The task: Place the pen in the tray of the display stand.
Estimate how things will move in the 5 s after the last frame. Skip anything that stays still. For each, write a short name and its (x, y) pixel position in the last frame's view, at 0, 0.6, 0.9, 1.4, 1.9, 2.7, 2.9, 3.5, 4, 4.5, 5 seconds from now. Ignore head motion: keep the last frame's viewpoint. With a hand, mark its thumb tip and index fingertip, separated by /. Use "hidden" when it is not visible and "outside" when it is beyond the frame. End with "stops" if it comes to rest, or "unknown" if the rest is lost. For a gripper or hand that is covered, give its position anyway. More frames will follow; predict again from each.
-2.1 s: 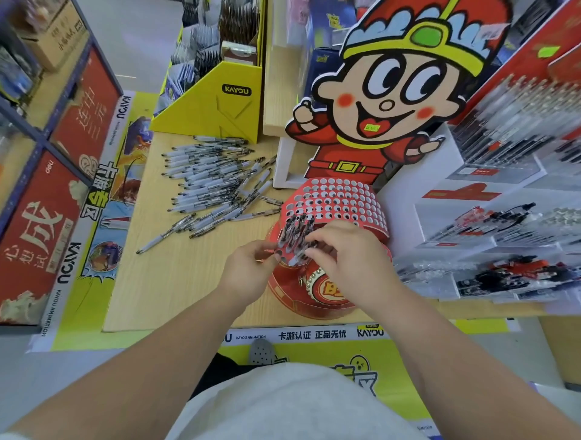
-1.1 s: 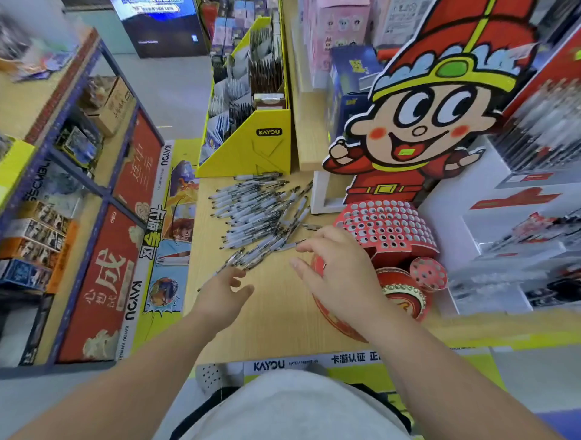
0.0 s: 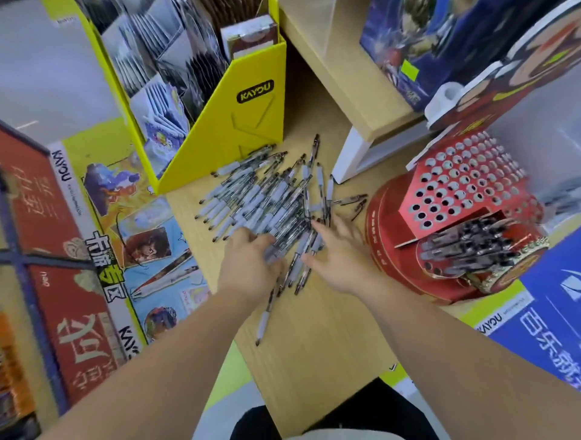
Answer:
bunch of grey and black pens: (292, 243) (292, 248) (290, 255) (291, 269) (289, 269) (291, 269) (303, 266) (303, 271) (303, 276) (295, 280) (285, 284)
left hand: (280, 257)/(272, 238) (280, 263)/(272, 248) (281, 277)/(274, 263) (286, 309)/(268, 281) (265, 342)/(258, 348) (273, 267)/(259, 260) (301, 271)/(270, 249) (292, 279)/(279, 273) (293, 271)/(290, 276) (296, 273)/(296, 268) (293, 279)/(292, 270)
right hand: (301, 250)/(314, 216) (312, 286)/(326, 247) (322, 319)/(331, 278) (332, 343)/(335, 308) (354, 334)/(354, 318) (335, 287)/(346, 275) (321, 279)/(333, 265) (315, 279)/(316, 281) (311, 277)/(311, 281) (301, 281)/(299, 276) (294, 285)/(296, 287)

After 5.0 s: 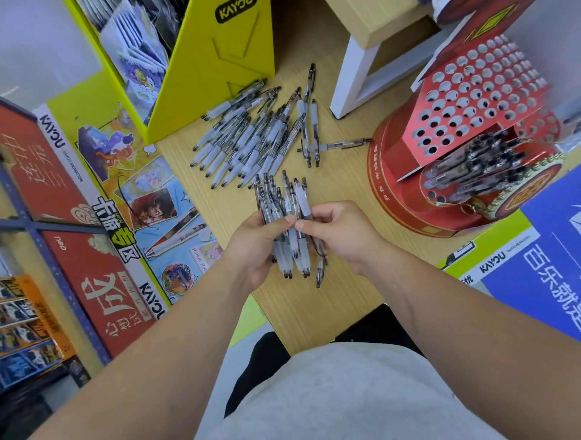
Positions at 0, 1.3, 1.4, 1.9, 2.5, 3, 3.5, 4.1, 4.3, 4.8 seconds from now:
bunch of grey and black pens: (287, 223) (349, 268) (373, 266) (437, 270) (396, 249) (382, 241) (394, 236) (395, 251) (392, 252) (392, 247)
grey and black pen: (318, 245) (443, 215) (463, 216) outside (558, 185) (497, 181) (490, 192) (481, 191) (477, 188) (477, 181)
left hand: (295, 218)/(293, 211) (375, 259)/(358, 239) (399, 256)/(377, 237) (466, 252)/(447, 247) (420, 233)/(403, 226) (404, 222)/(391, 218) (419, 219)/(401, 207) (421, 232)/(401, 220) (414, 234)/(396, 219) (414, 229)/(398, 219)
right hand: (296, 223)/(298, 225) (455, 242)/(443, 256) (477, 241)/(455, 230) outside (563, 182)/(575, 164) (487, 194)/(500, 175) (479, 204)/(484, 188) (468, 198)/(468, 185) (466, 192)/(464, 182) (473, 191)/(471, 172)

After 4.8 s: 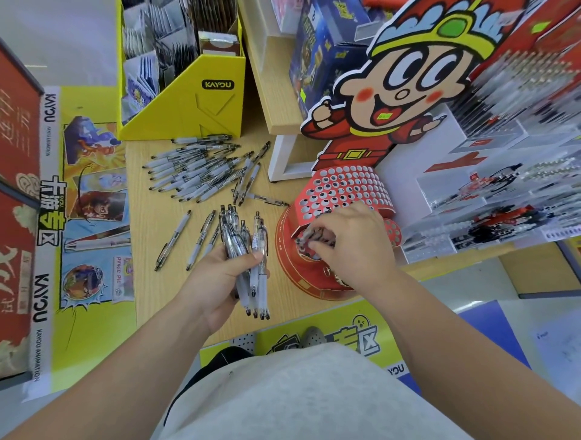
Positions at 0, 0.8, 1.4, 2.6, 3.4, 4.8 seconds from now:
bunch of grey and black pens: (244, 261) (255, 260) (267, 259) (251, 255) (254, 255) (356, 241)
grey and black pen: hidden hidden hidden (339, 238) (323, 247) hidden
left hand: (263, 252)/(258, 245) (274, 252)/(269, 245) (288, 257)/(281, 245) (274, 253)/(266, 243) (276, 254)/(268, 243) (388, 256)/(371, 243)
right hand: (310, 242)/(312, 229) (309, 240)/(315, 230) (309, 236)/(316, 216) (352, 230)/(358, 229) (326, 244)/(331, 244) (401, 218)/(393, 220)

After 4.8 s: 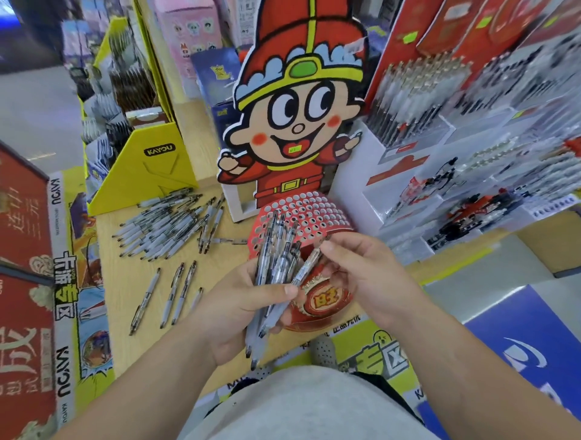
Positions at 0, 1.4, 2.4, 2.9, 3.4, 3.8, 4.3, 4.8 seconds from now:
bunch of grey and black pens: (271, 281) (303, 272) (319, 264) (362, 253) (364, 250) (329, 254) (315, 267) (321, 269)
grey and black pen: (295, 286) (362, 225) (350, 233) stops
grey and black pen: hidden hidden hidden (381, 263) (386, 257) (396, 229) (381, 223) (367, 227)
left hand: (299, 292)/(294, 278) (318, 260)/(310, 248) (341, 251)/(324, 247) (396, 260)/(377, 244) (383, 248)/(380, 239) (340, 242)/(348, 247) (323, 249)/(320, 248) (330, 250)/(327, 250)
right hand: (318, 247)/(312, 250) (369, 215)/(370, 210) (346, 229)/(351, 222) (380, 233)/(383, 230) (392, 229)/(387, 227) (408, 206)/(412, 199) (386, 217)/(382, 207) (370, 222)/(365, 211)

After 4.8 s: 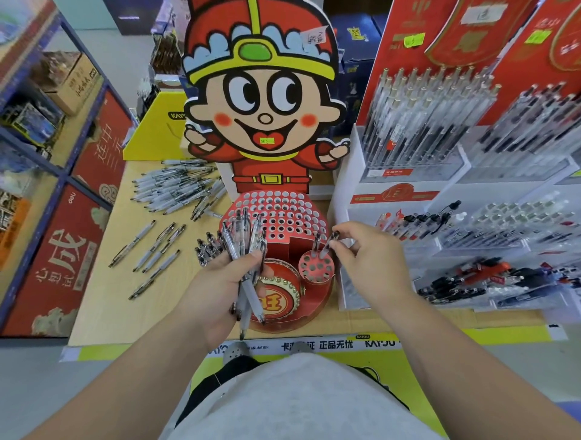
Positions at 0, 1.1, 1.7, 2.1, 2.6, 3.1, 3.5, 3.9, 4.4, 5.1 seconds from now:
bunch of grey and black pens: (246, 268) (245, 267) (256, 271) (259, 273) (303, 270) (257, 254) (247, 262) (243, 267) (246, 268) (296, 268)
grey and black pen: hidden hidden hidden hidden (315, 273) (336, 231) (318, 246) (313, 252) (311, 248) hidden
left hand: (260, 252)/(265, 252) (245, 257)/(265, 255) (264, 270)/(273, 258) (270, 272)/(280, 270) (317, 270)/(331, 262) (267, 249)/(268, 246) (255, 256)/(259, 249) (253, 260)/(257, 254) (256, 265)/(261, 256) (311, 269)/(322, 264)
right hand: (332, 241)/(331, 228) (325, 241)/(325, 228) (327, 239)/(327, 228) (325, 243)/(328, 223) (326, 248)/(323, 244) (367, 209)/(366, 203) (323, 242)/(321, 234) (312, 248)/(313, 239) (307, 244)/(309, 234) (320, 227)/(326, 238)

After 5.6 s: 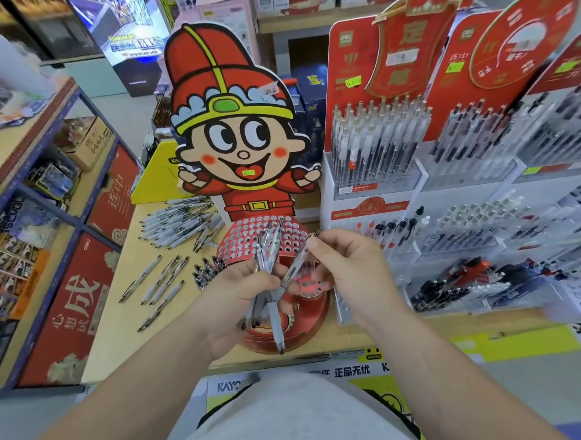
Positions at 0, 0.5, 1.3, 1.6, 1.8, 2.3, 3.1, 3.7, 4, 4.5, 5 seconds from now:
bunch of grey and black pens: (266, 279) (237, 274) (238, 288) (240, 289) (242, 287) (247, 283) (276, 277) (245, 277) (244, 277) (250, 279) (269, 281)
grey and black pen: (296, 267) (309, 248) (323, 264) (320, 262) (318, 265) (316, 262) hidden hidden hidden hidden hidden
grey and black pen: hidden hidden hidden hidden hidden hidden (289, 284) (313, 265) (312, 269) (308, 270) hidden
left hand: (280, 284)/(287, 275) (254, 265)/(262, 262) (257, 282)/(249, 287) (249, 276)/(258, 288) (244, 271)/(259, 282) (251, 274)/(263, 278) (285, 275)/(296, 280) (251, 274)/(263, 277) (248, 275)/(261, 280) (253, 280)/(266, 283) (273, 283)/(288, 290)
right hand: (308, 239)/(306, 244) (336, 226)/(330, 223) (324, 260)/(324, 247) (321, 255)/(321, 244) (317, 262)/(317, 249) (316, 261)/(317, 246) (299, 261)/(297, 260) (317, 263)/(313, 249) (311, 268)/(310, 252) (309, 270)/(308, 255) (294, 255)/(293, 251)

